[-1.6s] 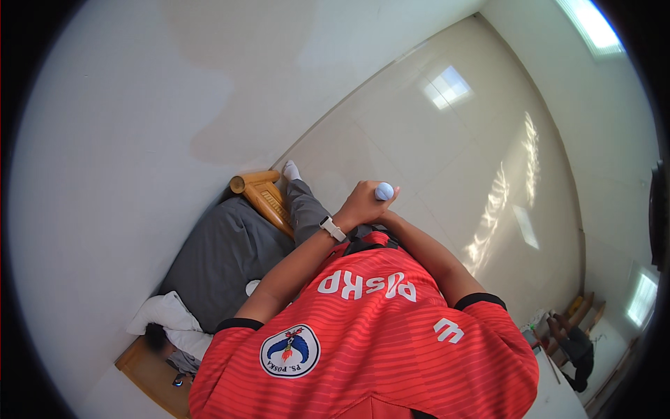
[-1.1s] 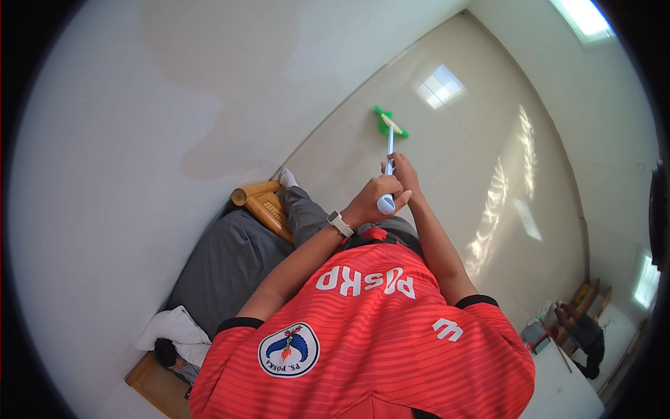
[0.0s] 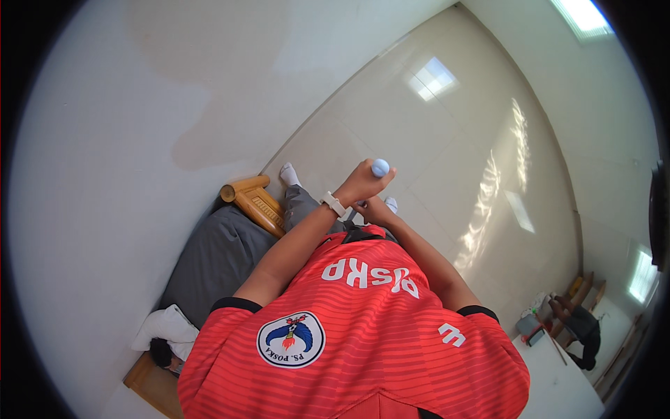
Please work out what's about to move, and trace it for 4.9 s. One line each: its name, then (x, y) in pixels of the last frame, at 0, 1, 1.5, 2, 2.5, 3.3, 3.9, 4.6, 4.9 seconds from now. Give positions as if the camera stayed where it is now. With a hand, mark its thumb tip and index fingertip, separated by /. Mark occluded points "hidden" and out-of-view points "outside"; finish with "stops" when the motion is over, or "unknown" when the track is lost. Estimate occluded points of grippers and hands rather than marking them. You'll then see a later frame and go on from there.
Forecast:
green broom with pale blue handle: (368, 191) (391, 184) (393, 182) (394, 184) (398, 177) (392, 190) (411, 184) (448, 186) (463, 186)
left hand: (395, 171)/(379, 182) (419, 167)/(403, 179) (410, 172)/(400, 179) (410, 177)/(398, 185) (418, 198)/(400, 201) (423, 185)/(401, 193) (447, 197)/(421, 197) (466, 225)/(454, 224) (500, 224)/(482, 227)
right hand: (349, 204)/(357, 211) (371, 191)/(371, 181) (359, 204)/(363, 206) (360, 207)/(362, 207) (388, 176)/(395, 171) (371, 198)/(373, 192) (399, 172)/(402, 169) (432, 176)/(435, 174) (445, 180)/(447, 174)

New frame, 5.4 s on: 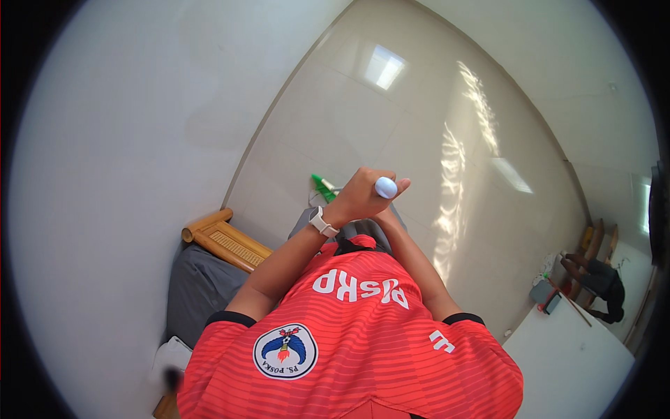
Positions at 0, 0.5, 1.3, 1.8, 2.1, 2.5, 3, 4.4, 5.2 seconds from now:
green broom with pale blue handle: (366, 197) (416, 130) (374, 182) (383, 91) (378, 79) (339, 146) (337, 111) (396, 130) (440, 149)
left hand: (406, 186)/(381, 194) (437, 158)/(424, 157) (434, 164)/(407, 173) (408, 102)/(397, 111) (414, 82)/(403, 95) (384, 116)/(371, 132) (368, 81)/(365, 95) (436, 81)/(425, 111) (485, 153)/(474, 160)
right hand: (356, 185)/(354, 181) (405, 126)/(410, 120) (374, 153)/(369, 144) (372, 105)/(371, 99) (364, 90)/(369, 88) (334, 154)/(328, 153) (337, 127)/(331, 123) (383, 151)/(382, 148) (424, 157)/(419, 151)

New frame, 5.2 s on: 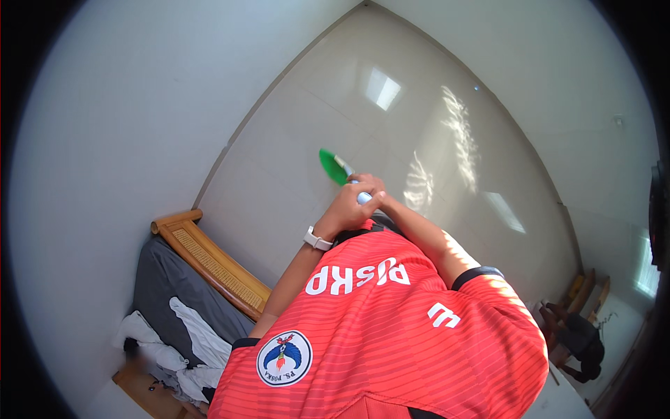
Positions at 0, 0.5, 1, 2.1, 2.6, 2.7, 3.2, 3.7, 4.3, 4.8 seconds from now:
green broom with pale blue handle: (355, 183) (369, 172) (355, 222) (361, 205) (356, 234) (358, 230) (368, 196) (359, 228) (361, 227) (360, 201)
left hand: (383, 194)/(373, 201) (370, 187)/(366, 190) (345, 195)/(346, 210) (362, 229)/(347, 234) (367, 218)/(357, 230) (371, 224)/(359, 233) (366, 251)/(351, 241) (353, 223)/(341, 239) (366, 226)/(353, 237) (365, 252)/(351, 251)
right hand: (352, 189)/(349, 182) (367, 170)/(370, 165) (357, 223)/(364, 223) (363, 187)/(367, 182) (353, 232)/(358, 232) (354, 225)/(357, 223) (370, 185)/(373, 180) (362, 220)/(369, 217) (354, 225)/(360, 224) (367, 188)/(366, 189)

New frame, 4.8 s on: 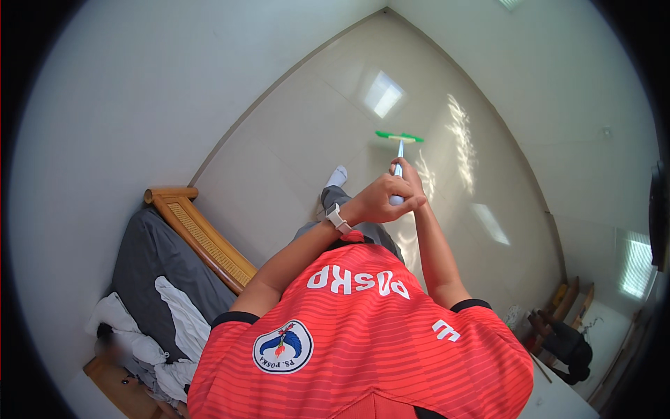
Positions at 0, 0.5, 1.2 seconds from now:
green broom with pale blue handle: (399, 169) (389, 215) (392, 167)
right hand: (395, 166)/(392, 167) (378, 221)/(379, 215) (381, 167)/(385, 166)

